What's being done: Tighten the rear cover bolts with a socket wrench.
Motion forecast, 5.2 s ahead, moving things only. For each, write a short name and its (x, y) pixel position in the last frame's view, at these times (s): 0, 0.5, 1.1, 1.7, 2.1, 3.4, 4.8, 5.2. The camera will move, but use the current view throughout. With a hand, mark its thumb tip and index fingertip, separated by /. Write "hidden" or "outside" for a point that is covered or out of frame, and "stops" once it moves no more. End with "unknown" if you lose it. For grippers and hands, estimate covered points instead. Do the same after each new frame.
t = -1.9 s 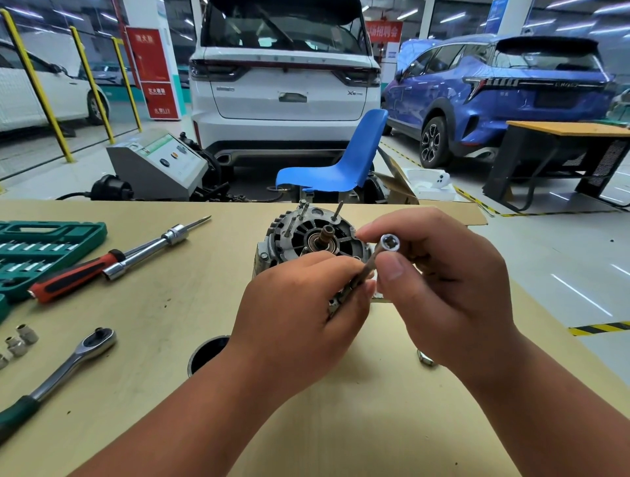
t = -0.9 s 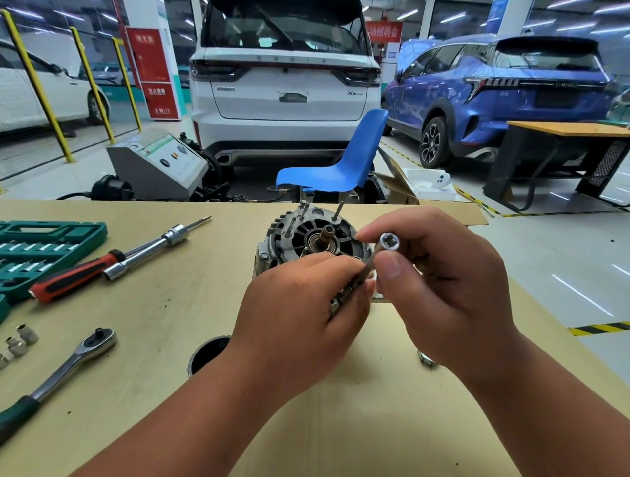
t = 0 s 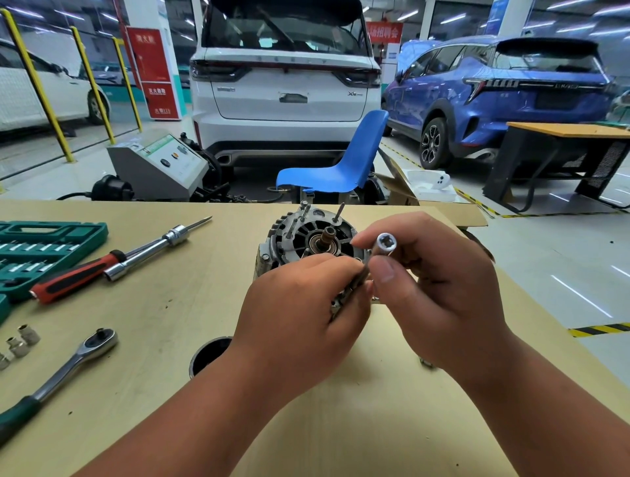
right hand: (375, 250)/(358, 237) (375, 251)/(357, 238) (373, 250)/(356, 240) (371, 250)/(353, 243) (367, 254)/(351, 243) (361, 256)/(349, 257) stops

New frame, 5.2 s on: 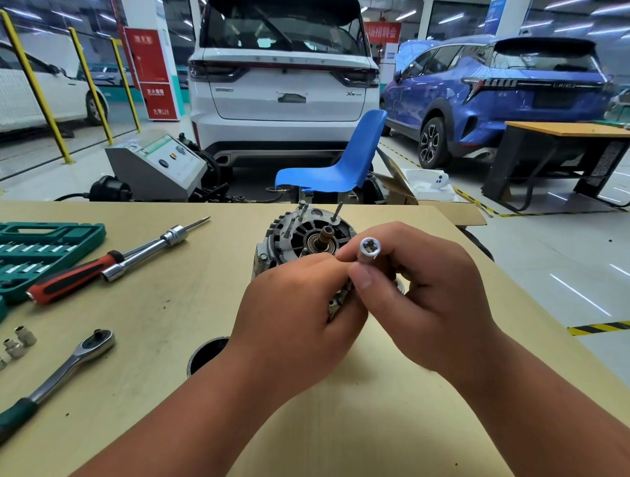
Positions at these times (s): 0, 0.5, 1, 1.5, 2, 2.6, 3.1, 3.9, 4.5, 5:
chrome socket extension bar with socket: (360, 264) (359, 264) (358, 264) (357, 263) (356, 265) (356, 265) (363, 263) (377, 260) (374, 252) (370, 249)
left hand: (362, 285)/(368, 282) (362, 286)/(370, 283) (361, 286)/(368, 282) (358, 286)/(365, 280) (357, 285)/(365, 294) (357, 286)/(366, 294) (358, 284)/(365, 285) (267, 264)/(294, 229) (302, 242)/(284, 197) (356, 279)/(353, 268)
right hand: (357, 258)/(345, 256) (355, 260)/(344, 258) (354, 259)/(342, 258) (351, 259)/(340, 257) (351, 260)/(340, 259) (352, 261)/(341, 260) (351, 257)/(353, 252) (374, 235)/(385, 250) (380, 230)/(356, 227) (377, 237)/(357, 238)

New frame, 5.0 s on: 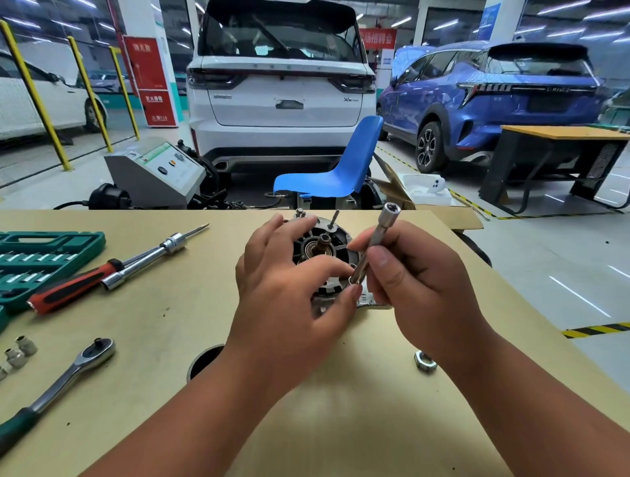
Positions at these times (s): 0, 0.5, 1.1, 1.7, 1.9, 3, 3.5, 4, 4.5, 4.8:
chrome socket extension bar with socket: (366, 257) (371, 260) (370, 260) (369, 259) (369, 260) (377, 267) (381, 267) (376, 269) (379, 273) (372, 271)
left hand: (352, 286)/(350, 274) (359, 289)/(356, 267) (360, 290)/(353, 282) (360, 289)/(350, 284) (361, 291)/(351, 275) (358, 298)/(351, 288) (359, 297)/(352, 285) (358, 292)/(354, 275) (355, 293)/(349, 282) (354, 295)/(353, 286)
right hand: (372, 245)/(353, 246) (374, 242)/(364, 247) (369, 243)/(365, 247) (365, 250)/(369, 253) (369, 244)/(360, 250) (373, 252)/(356, 230) (359, 243)/(340, 231) (346, 260)/(323, 242) (341, 269)/(318, 249) (345, 273)/(313, 239)

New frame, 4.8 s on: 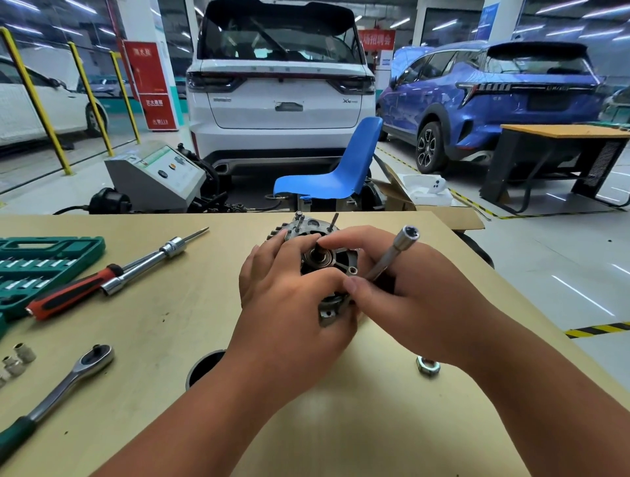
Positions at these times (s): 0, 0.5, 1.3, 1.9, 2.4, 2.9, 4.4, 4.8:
chrome socket extension bar with socket: (372, 274) (375, 274) (378, 276) (373, 273) (389, 277) (390, 286) stops
right hand: (344, 277)/(312, 243) (351, 276)/(312, 244) (344, 270)/(326, 255) (356, 274)/(328, 254) (356, 257)/(335, 245) (354, 273)/(325, 256) (359, 264)/(335, 261) (354, 267)/(332, 257)

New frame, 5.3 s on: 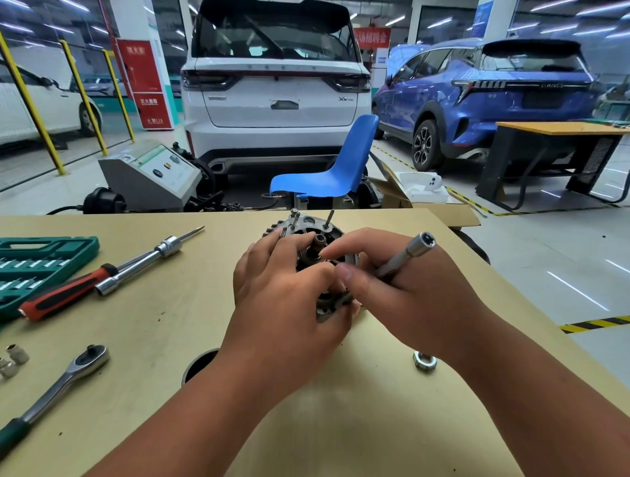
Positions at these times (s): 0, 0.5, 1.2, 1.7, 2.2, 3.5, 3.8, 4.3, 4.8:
chrome socket extension bar with socket: (379, 272) (380, 280) (379, 273) (370, 276) (365, 269) (356, 256) stops
left hand: (351, 300)/(340, 283) (350, 299)/(345, 280) (353, 297)/(344, 279) (347, 295)/(348, 278) (351, 297)/(344, 271) (347, 295)/(340, 281) (345, 295)/(342, 277) (347, 295)/(339, 275) (347, 298)/(340, 282)
right hand: (339, 265)/(322, 258) (340, 267)/(323, 258) (341, 261)/(324, 253) (343, 272)/(323, 263) (345, 256)/(336, 273) (355, 257)/(338, 254) (351, 256)/(344, 257) (350, 252)/(340, 249) (354, 252)/(347, 255)

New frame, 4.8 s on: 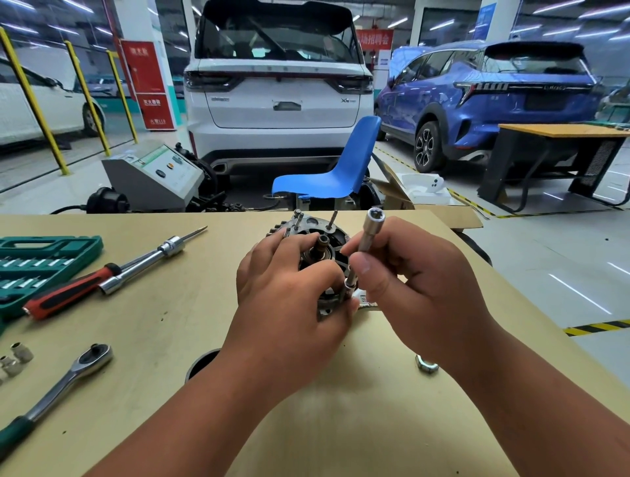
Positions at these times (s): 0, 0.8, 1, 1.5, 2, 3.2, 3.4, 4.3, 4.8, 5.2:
chrome socket extension bar with socket: (359, 256) (360, 257) (360, 261) (358, 263) (352, 269) (356, 264) (360, 265) (363, 258) (363, 260) (345, 257)
right hand: (358, 252)/(351, 255) (358, 248)/(355, 254) (355, 251)/(360, 260) (350, 255)/(363, 265) (342, 263)/(352, 272) (357, 263)/(340, 260) (353, 261)/(356, 264) (356, 254)/(346, 248) (354, 255)/(357, 260) (359, 261)/(341, 246)

